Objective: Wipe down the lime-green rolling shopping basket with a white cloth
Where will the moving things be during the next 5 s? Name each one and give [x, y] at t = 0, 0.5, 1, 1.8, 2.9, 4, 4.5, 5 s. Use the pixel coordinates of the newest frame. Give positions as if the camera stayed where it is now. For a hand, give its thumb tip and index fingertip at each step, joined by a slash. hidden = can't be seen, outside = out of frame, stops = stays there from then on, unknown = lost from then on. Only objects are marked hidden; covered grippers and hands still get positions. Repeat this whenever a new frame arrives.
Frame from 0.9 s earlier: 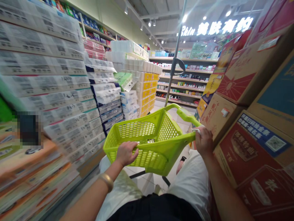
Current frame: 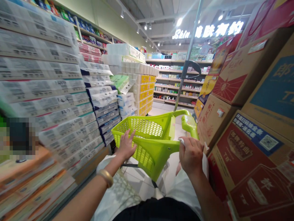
lime-green rolling shopping basket: [153, 141] [156, 133] [157, 134] [151, 133] stops
white cloth: [182, 141] [168, 144] [167, 151] [173, 143] [185, 124] [157, 125] [151, 130] [154, 128]
left hand: [134, 143]/[135, 130] [165, 148]/[173, 135] [161, 153]/[164, 137] [154, 149]/[159, 140] [166, 160]/[167, 160] [148, 136]/[146, 141] [152, 139]/[149, 143] [149, 141]/[146, 147]
right hand: [182, 141]/[179, 139] [170, 146]/[167, 141] [169, 154]/[163, 150] [174, 148]/[168, 143] [186, 123]/[182, 125] [156, 125]/[158, 132] [149, 130]/[154, 136] [152, 126]/[159, 132]

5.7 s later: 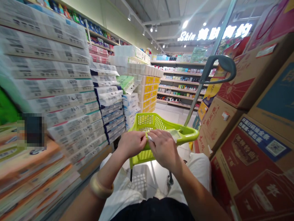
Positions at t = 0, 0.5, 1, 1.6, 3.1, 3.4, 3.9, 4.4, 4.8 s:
lime-green rolling shopping basket: [155, 128] [157, 136] [158, 137] [158, 137] [155, 137] [156, 138] [157, 139] [160, 128] [158, 138]
white cloth: [150, 138] [169, 136] [182, 137] [169, 139] [176, 130] [165, 134] [168, 133] [147, 133] [166, 137]
left hand: [145, 137]/[142, 143] [145, 139]/[140, 145] [144, 140]/[138, 146] stops
right hand: [150, 139]/[146, 134] [169, 138]/[165, 132] [183, 140]/[178, 133] [170, 143]/[166, 136] [175, 129]/[174, 136] [163, 134]/[162, 132] [168, 134]/[165, 136] [145, 137]/[149, 139] [163, 138]/[162, 134]

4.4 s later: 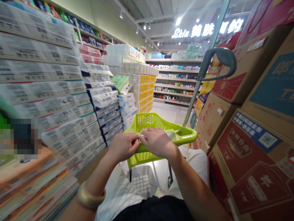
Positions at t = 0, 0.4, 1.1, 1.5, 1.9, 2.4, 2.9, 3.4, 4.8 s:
lime-green rolling shopping basket: [155, 128] [153, 137] [154, 137] [153, 136] [151, 134] [151, 136] [153, 136] [149, 138] [153, 135]
white cloth: [143, 133] [162, 136] [174, 135] [161, 139] [155, 133] [153, 129] [158, 128] [150, 133] [175, 136]
right hand: [141, 137]/[145, 139] [159, 137]/[157, 133] [171, 135]/[168, 131] [160, 139]/[156, 135] [153, 132]/[155, 136] [150, 128]/[154, 136] [150, 124]/[151, 126] [149, 131]/[150, 139] [175, 139]/[171, 132]

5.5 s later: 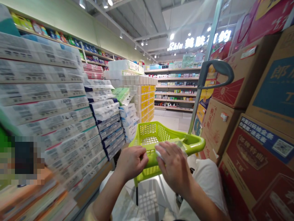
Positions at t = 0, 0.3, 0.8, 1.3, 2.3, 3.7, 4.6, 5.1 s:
lime-green rolling shopping basket: [154, 146] [157, 147] [159, 153] [160, 151] [157, 141] [152, 143] [149, 140] [144, 144]
white cloth: [158, 153] [164, 145] [154, 143] [152, 141] [165, 147] [154, 116] [154, 122] [146, 48]
left hand: [145, 154]/[141, 162] [144, 153]/[140, 162] [145, 152]/[141, 160] [143, 147]/[140, 155] [148, 138]/[152, 133] [148, 144]/[146, 128] [145, 145]/[146, 128] [139, 97]/[136, 76]
right hand: [160, 155]/[156, 147] [164, 146]/[161, 147] [153, 142]/[158, 150] [152, 139]/[157, 147] [167, 149]/[164, 144] [157, 111]/[153, 115] [149, 122]/[150, 121] [140, 58]/[130, 43]

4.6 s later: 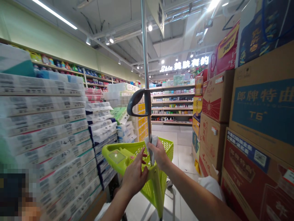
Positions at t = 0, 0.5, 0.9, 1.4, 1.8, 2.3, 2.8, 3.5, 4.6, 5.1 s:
lime-green rolling shopping basket: [148, 161] [143, 165] [143, 166] [143, 165] [143, 165] [144, 167] [148, 167] [151, 167] stops
white cloth: [151, 142] [142, 89] [132, 95] [131, 112] [149, 115] [149, 128] [153, 154] [157, 162] [144, 173] [147, 173]
left hand: [144, 166]/[145, 148] [137, 124]/[135, 107] [137, 128]/[136, 111] [135, 129]/[134, 111] [133, 133]/[133, 111] [137, 134]/[134, 113] [150, 154]/[148, 142] [147, 162]/[151, 154] [141, 172]/[138, 175] [140, 174]/[137, 175]
right hand: [147, 142]/[148, 141] [138, 96]/[130, 87] [134, 97]/[129, 99] [134, 126]/[122, 120] [151, 125]/[143, 117] [150, 118]/[145, 123] [150, 155]/[148, 158] [158, 166]/[155, 165] [140, 178]/[142, 159] [140, 183]/[138, 183]

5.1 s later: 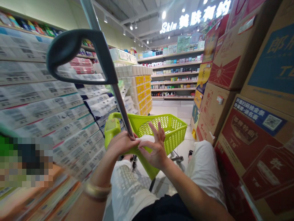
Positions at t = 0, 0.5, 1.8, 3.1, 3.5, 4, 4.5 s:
white cloth: [146, 140] [140, 140] [145, 140] [143, 145] stops
right hand: [140, 148]/[138, 148] [142, 148]/[137, 135] [145, 143]/[140, 140] [144, 148]/[139, 142] stops

